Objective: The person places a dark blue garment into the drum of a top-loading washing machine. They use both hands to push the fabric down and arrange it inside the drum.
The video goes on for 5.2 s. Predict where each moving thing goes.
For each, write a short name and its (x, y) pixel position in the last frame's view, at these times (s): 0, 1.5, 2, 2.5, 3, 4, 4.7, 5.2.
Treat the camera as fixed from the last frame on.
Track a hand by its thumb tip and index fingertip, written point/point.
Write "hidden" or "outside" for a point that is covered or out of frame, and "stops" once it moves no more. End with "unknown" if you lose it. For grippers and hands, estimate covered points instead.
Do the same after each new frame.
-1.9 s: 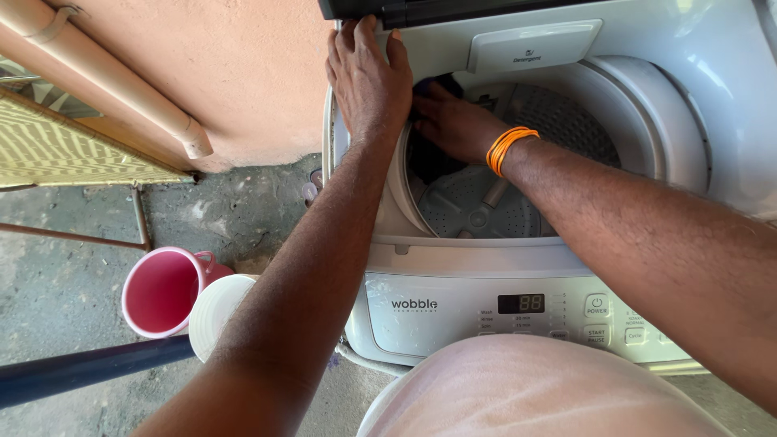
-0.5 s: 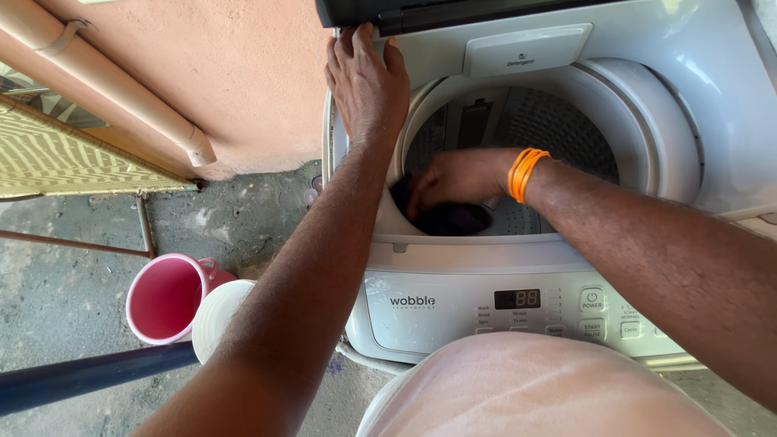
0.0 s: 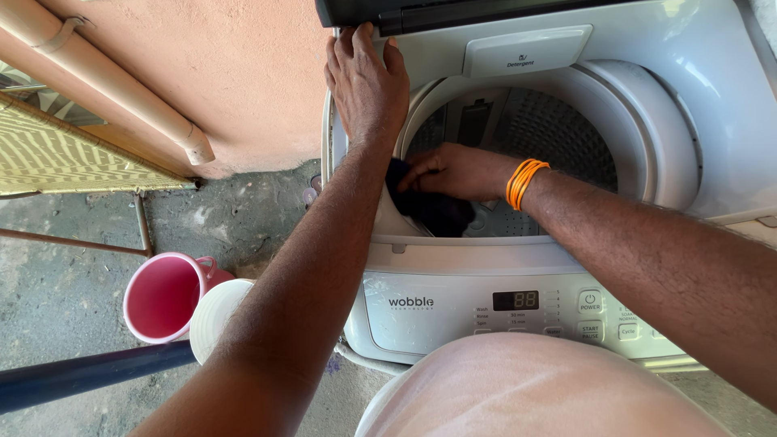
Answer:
dark blue cloth: (435, 209) (448, 224) (423, 206) (466, 228) (449, 224) (501, 229) (439, 220) (426, 198)
right hand: (417, 187)/(400, 193) (415, 216)/(431, 232) (398, 181)/(400, 181) (422, 222)/(435, 236) (420, 220)/(402, 216) (465, 252)/(454, 250) (435, 235)/(415, 215) (402, 179)/(394, 169)

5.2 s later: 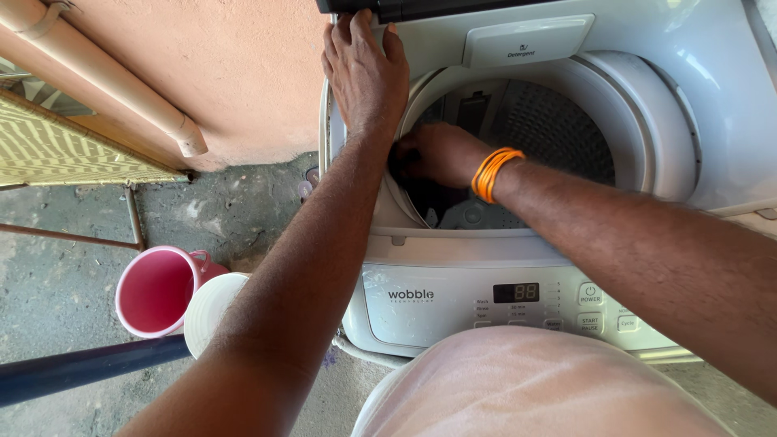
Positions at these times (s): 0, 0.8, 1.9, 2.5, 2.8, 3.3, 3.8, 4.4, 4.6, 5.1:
dark blue cloth: (427, 192) (425, 187) (436, 208) (424, 197) (420, 189) (458, 223) (445, 216) (418, 176) (422, 187) (439, 211)
right hand: (403, 172)/(395, 162) (404, 157)/(403, 142) (408, 193)/(398, 186) (400, 167)/(397, 154) (401, 159)/(399, 155) (432, 222)/(415, 220) (419, 206)/(407, 201) (398, 136)/(406, 131) (397, 158)/(394, 152) (417, 204)/(408, 196)

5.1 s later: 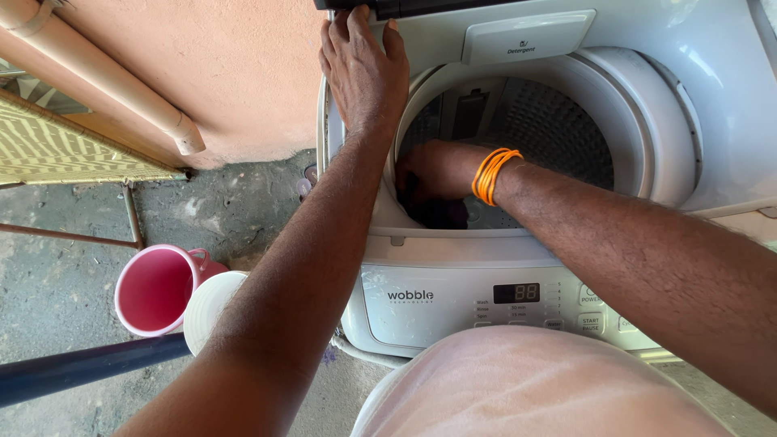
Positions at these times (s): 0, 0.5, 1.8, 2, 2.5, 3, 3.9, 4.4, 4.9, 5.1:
dark blue cloth: (437, 210) (441, 212) (420, 188) (420, 190) (413, 164) (428, 156) (414, 183) (414, 171) (422, 174) (420, 168)
right hand: (415, 203)/(406, 194) (413, 205)/(406, 187) (398, 168)/(380, 150) (396, 161)/(377, 133) (405, 149)/(389, 122) (418, 130)/(403, 87) (398, 174)/(383, 121) (408, 162)/(392, 138) (405, 116)/(403, 112) (398, 120)/(396, 110)

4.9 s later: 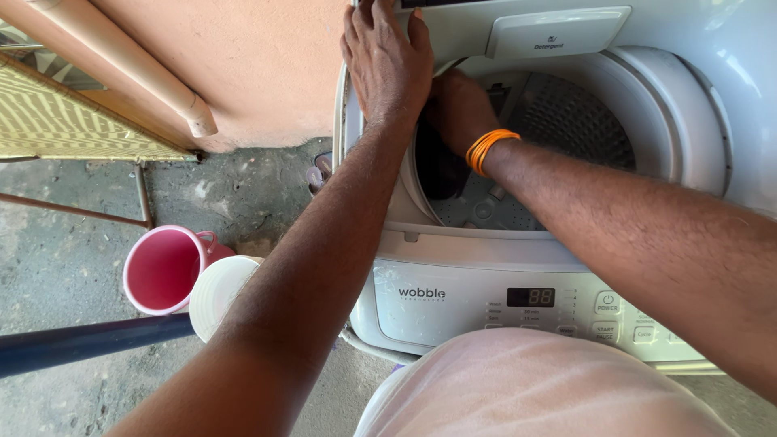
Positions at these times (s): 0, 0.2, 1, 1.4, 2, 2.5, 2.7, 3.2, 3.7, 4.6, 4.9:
dark blue cloth: (438, 168) (437, 161) (443, 178) (445, 202) (432, 178) (450, 210) (449, 201) (435, 181) (425, 168) (443, 150) (443, 152)
right hand: (425, 107)/(422, 103) (417, 111)/(415, 101) (408, 126)/(416, 115) (416, 180)/(417, 169) (411, 130)/(421, 128) (435, 210)/(422, 190) (426, 187)/(415, 171) (411, 151)/(407, 115) (416, 157)/(397, 142) (423, 104)/(424, 74) (426, 104)/(422, 78)

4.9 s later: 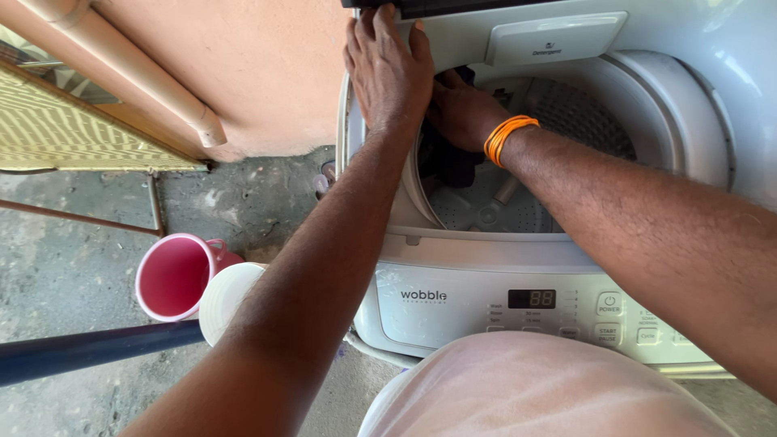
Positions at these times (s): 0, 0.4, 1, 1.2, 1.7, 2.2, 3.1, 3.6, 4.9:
dark blue cloth: (446, 158) (434, 189) (440, 154) (429, 182) (451, 219) (444, 210) (431, 172) (459, 103) (520, 120)
left hand: (415, 30)/(385, 2) (416, 27)/(386, 4) (419, 28)/(388, 6) (414, 26)/(383, 0) (414, 28)/(382, 1) (412, 27)/(384, 3) (404, 11)/outside (409, 15)/outside (408, 18)/(392, 5)
right hand: (428, 110)/(425, 85) (406, 153)/(398, 127) (437, 110)/(426, 113) (432, 157)/(422, 163) (454, 215)/(439, 220) (433, 205)/(419, 193) (417, 113)/(412, 107) (485, 45)/(486, 43) (587, 57)/(578, 56)

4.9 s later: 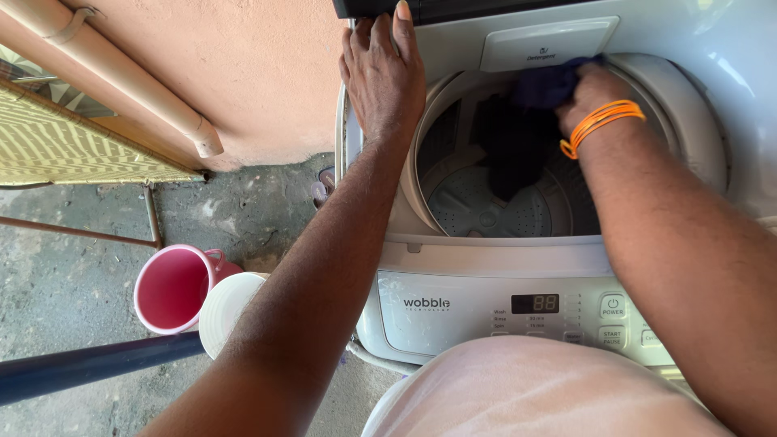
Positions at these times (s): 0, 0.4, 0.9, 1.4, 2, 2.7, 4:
dark blue cloth: (520, 121) (486, 123) (561, 97) (558, 111) (549, 114) (457, 136) (435, 186)
right hand: (584, 58)/(575, 56) (541, 62)/(534, 60) (632, 24)/(629, 27) (634, 14)/(641, 18) outside (472, 76)/(473, 63) (416, 153)/(404, 146)

